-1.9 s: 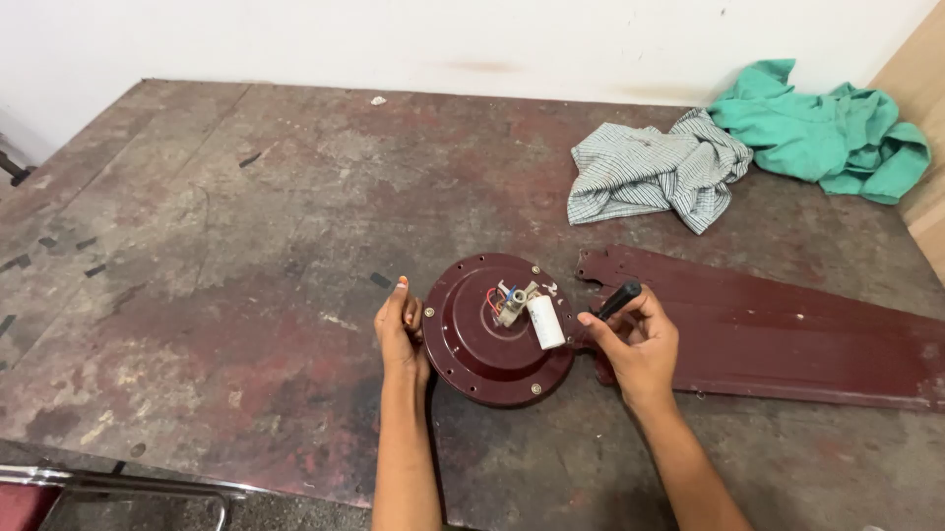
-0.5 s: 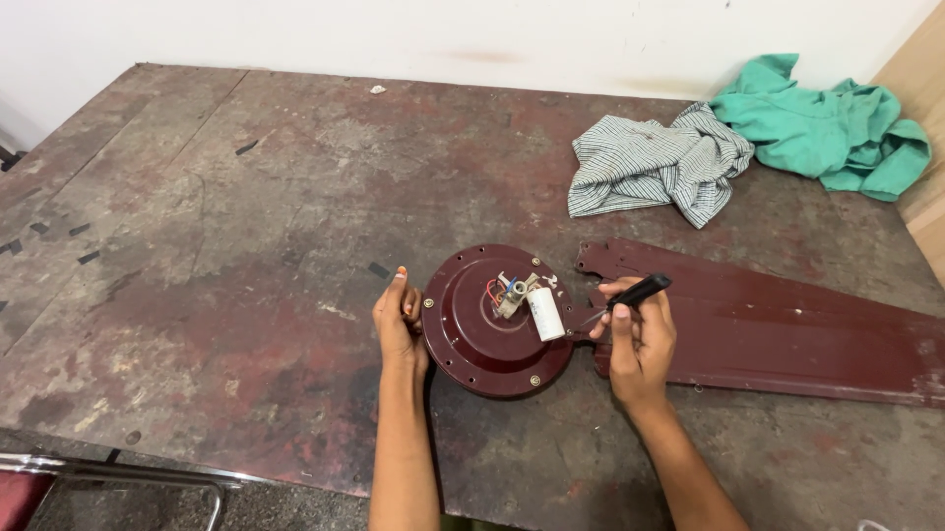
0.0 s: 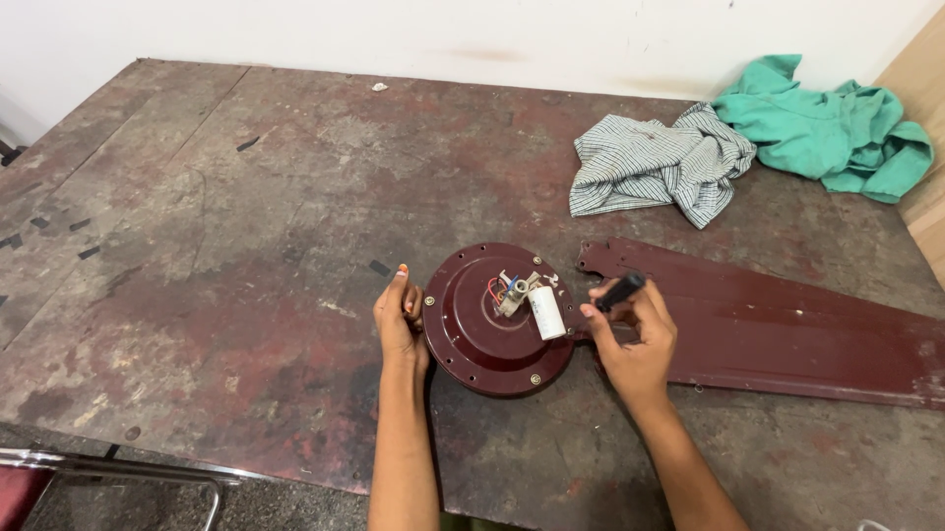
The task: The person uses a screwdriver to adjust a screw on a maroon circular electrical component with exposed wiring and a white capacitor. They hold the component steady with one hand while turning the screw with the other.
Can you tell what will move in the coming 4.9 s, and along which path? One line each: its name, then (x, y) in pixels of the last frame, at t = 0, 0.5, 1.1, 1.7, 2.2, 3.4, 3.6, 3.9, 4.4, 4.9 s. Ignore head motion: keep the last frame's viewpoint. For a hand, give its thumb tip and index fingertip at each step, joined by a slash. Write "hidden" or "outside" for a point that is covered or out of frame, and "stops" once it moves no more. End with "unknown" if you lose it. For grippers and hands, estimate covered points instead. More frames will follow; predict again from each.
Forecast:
right hand: (586, 304)/(598, 291) (602, 301)/(623, 283) (601, 299)/(604, 280) (608, 299)/(611, 277) (599, 300)/(600, 282) (611, 298)/(628, 289) (603, 301)/(632, 299) (609, 297)/(617, 289) (615, 298)/(606, 272) (606, 298)/(602, 275)

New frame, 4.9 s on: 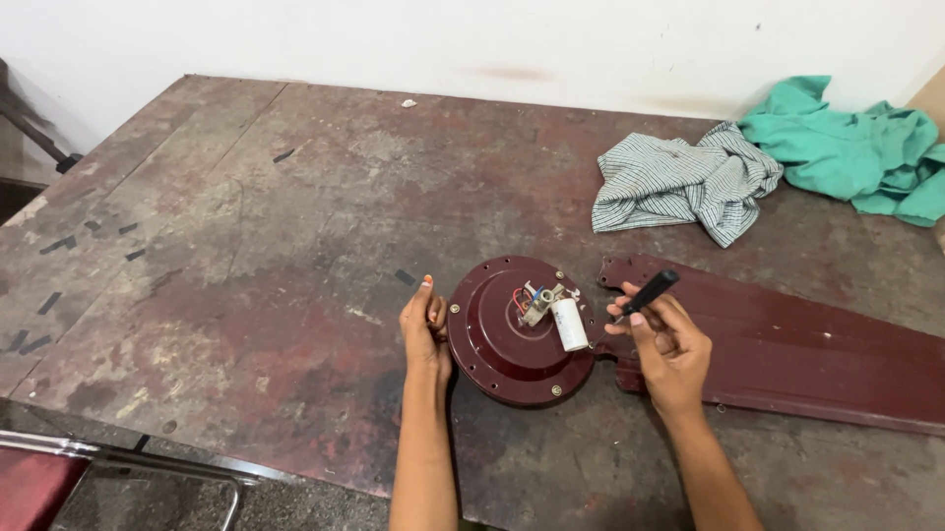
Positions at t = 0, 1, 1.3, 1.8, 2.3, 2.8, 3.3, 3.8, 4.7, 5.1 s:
right hand: (633, 312)/(630, 290) (663, 312)/(658, 293) (660, 315)/(650, 296) (652, 321)/(640, 302) (650, 319)/(638, 302) (651, 320)/(638, 302) (648, 321)/(636, 303) (646, 322)/(634, 304) (632, 316)/(636, 304) (631, 313)/(647, 307)

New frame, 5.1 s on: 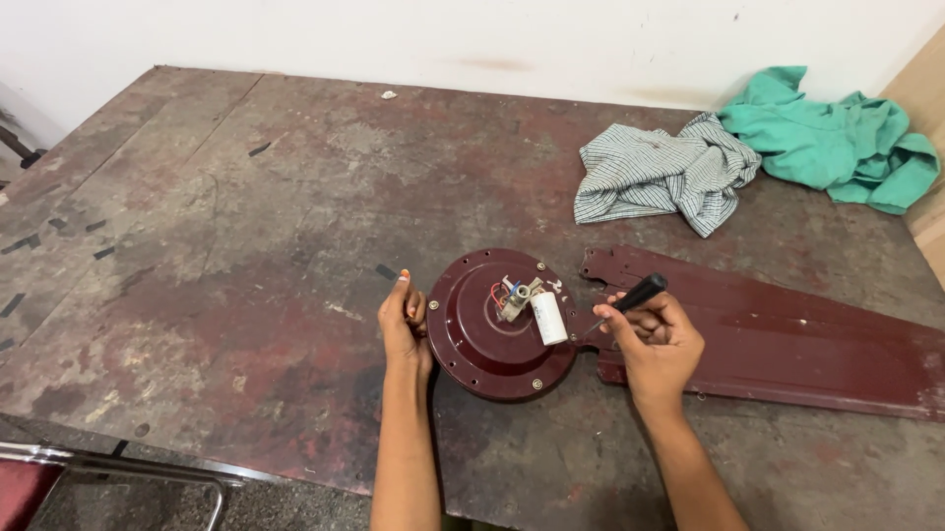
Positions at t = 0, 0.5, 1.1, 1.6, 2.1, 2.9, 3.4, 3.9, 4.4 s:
right hand: (609, 305)/(625, 299) (604, 307)/(617, 301) (605, 305)/(595, 283) (592, 313)/(609, 306) (618, 304)/(614, 280) (626, 299)/(630, 281) (615, 303)/(625, 290) stops

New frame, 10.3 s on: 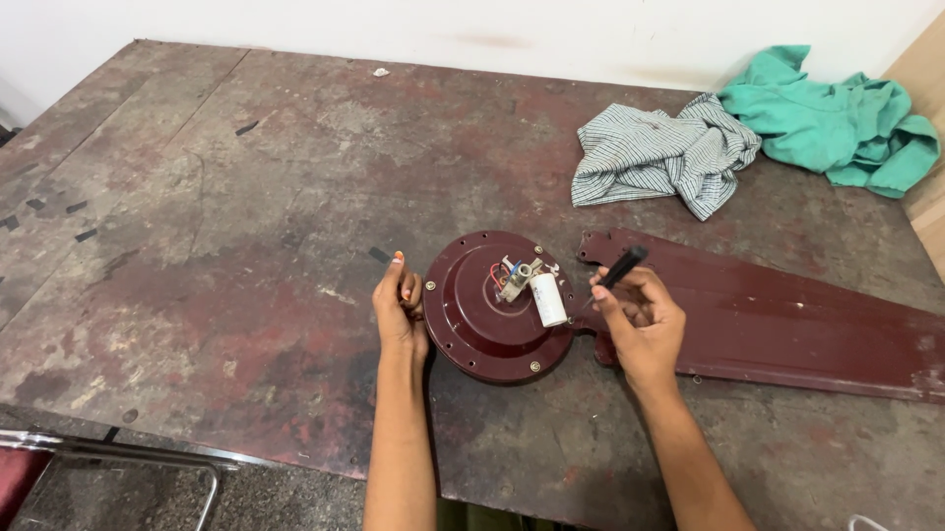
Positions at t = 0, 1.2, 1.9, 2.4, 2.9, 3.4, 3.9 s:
black-handled screwdriver: (608, 282) (614, 310) (632, 278) (618, 281) (618, 285) (608, 292) (608, 293)
right hand: (599, 291)/(605, 278) (584, 296)/(624, 310) (621, 279)/(622, 266) (605, 284)/(608, 272) (611, 285)/(604, 268) (590, 295)/(609, 296) (608, 291)/(603, 273)

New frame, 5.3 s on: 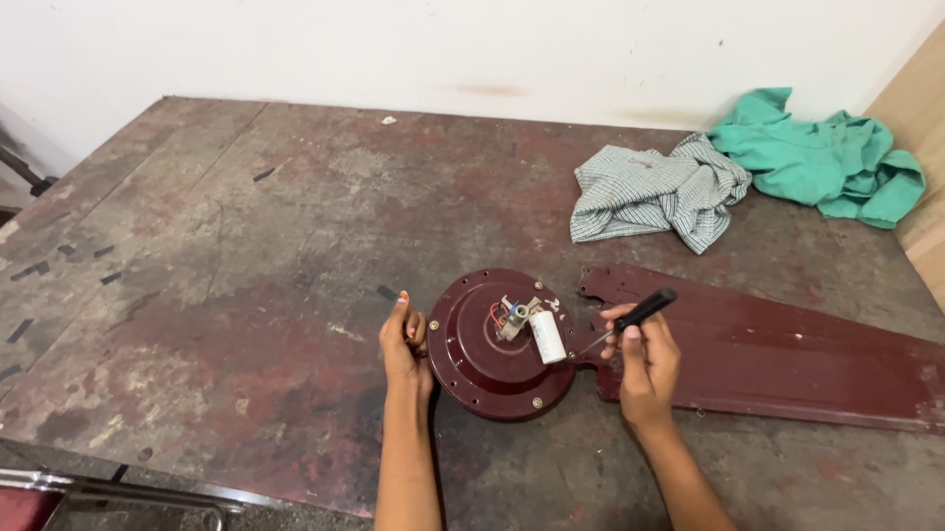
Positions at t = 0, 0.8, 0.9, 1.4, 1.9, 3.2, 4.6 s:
right hand: (632, 322)/(610, 314) (625, 326)/(601, 317) (623, 327)/(600, 317) (628, 326)/(603, 317) (597, 324)/(596, 312) (632, 330)/(606, 325) (611, 320)/(595, 314)

